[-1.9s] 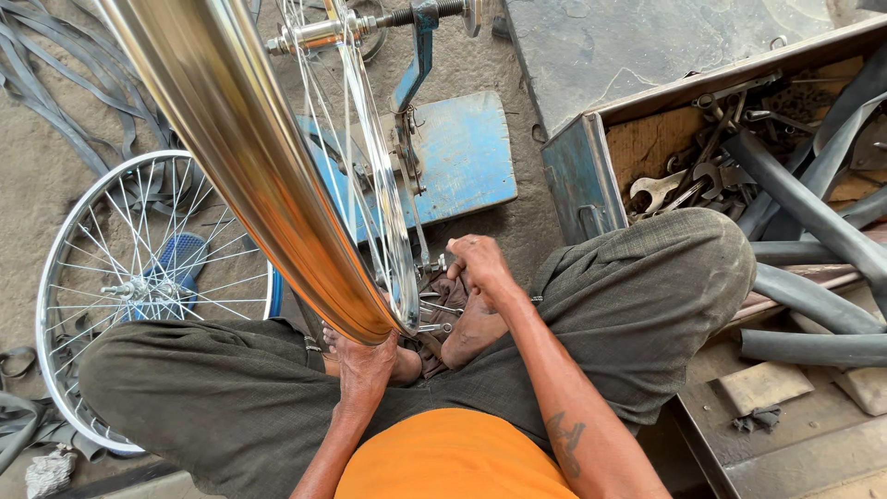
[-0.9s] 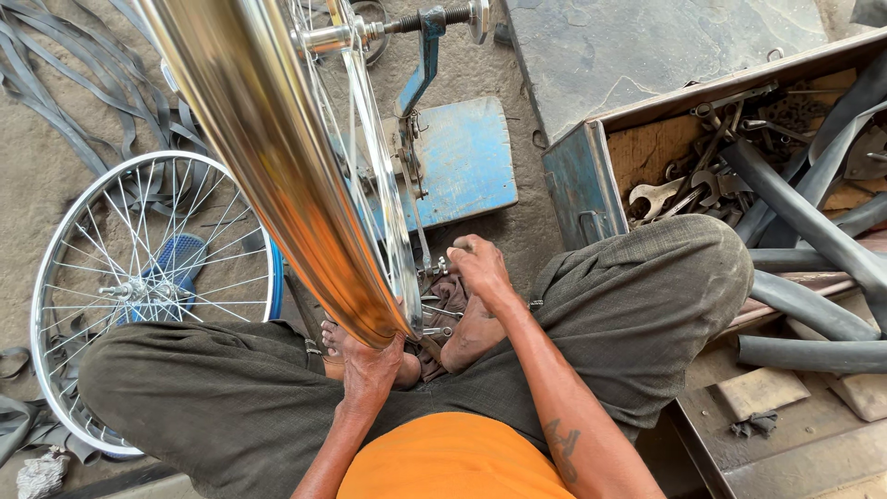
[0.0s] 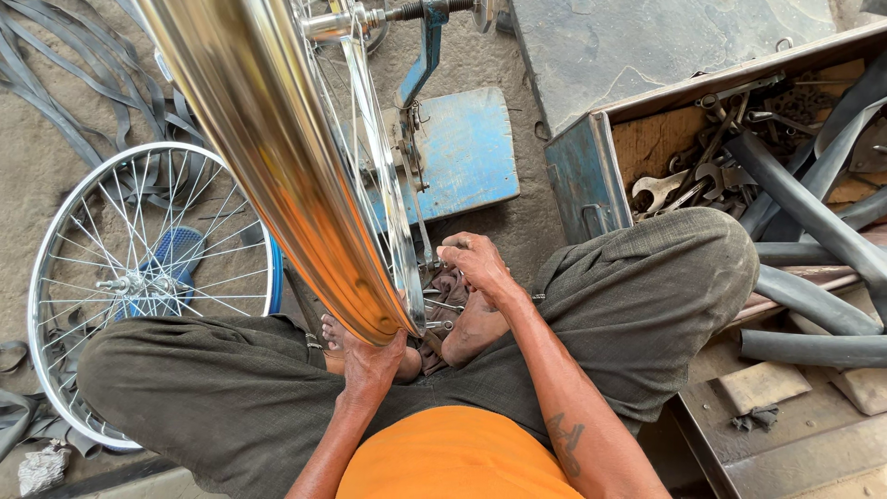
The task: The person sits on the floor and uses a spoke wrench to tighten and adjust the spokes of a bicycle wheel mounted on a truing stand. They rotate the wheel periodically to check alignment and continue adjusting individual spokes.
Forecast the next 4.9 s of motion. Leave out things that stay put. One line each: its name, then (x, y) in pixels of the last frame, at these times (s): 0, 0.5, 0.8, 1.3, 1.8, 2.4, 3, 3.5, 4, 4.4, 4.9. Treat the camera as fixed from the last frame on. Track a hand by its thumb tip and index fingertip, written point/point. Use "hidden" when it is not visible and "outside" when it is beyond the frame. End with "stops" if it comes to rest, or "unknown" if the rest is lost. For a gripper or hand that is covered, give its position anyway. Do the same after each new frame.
chrome spoked bicycle wheel: (302, 161) (288, 160) (285, 159) (307, 153) (270, 157) (272, 156) stops
left hand: (365, 310)/(329, 318) (363, 306)/(340, 302) (346, 290)/(340, 286) (347, 277)/(333, 182) (374, 336)/(387, 318) (398, 326)/(395, 301) (407, 326)/(402, 297) stops

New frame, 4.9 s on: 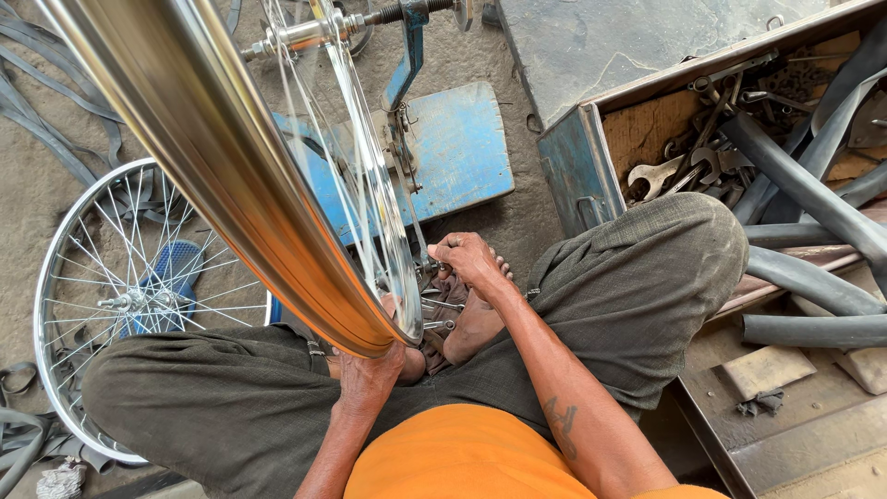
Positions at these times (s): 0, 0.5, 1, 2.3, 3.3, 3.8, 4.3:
left hand: (401, 323)/(391, 302) (395, 333)/(389, 313) (346, 328)/(340, 324) (393, 322)/(381, 303) (405, 329)/(389, 299) (346, 345)/(360, 326) (386, 334)/(383, 317)

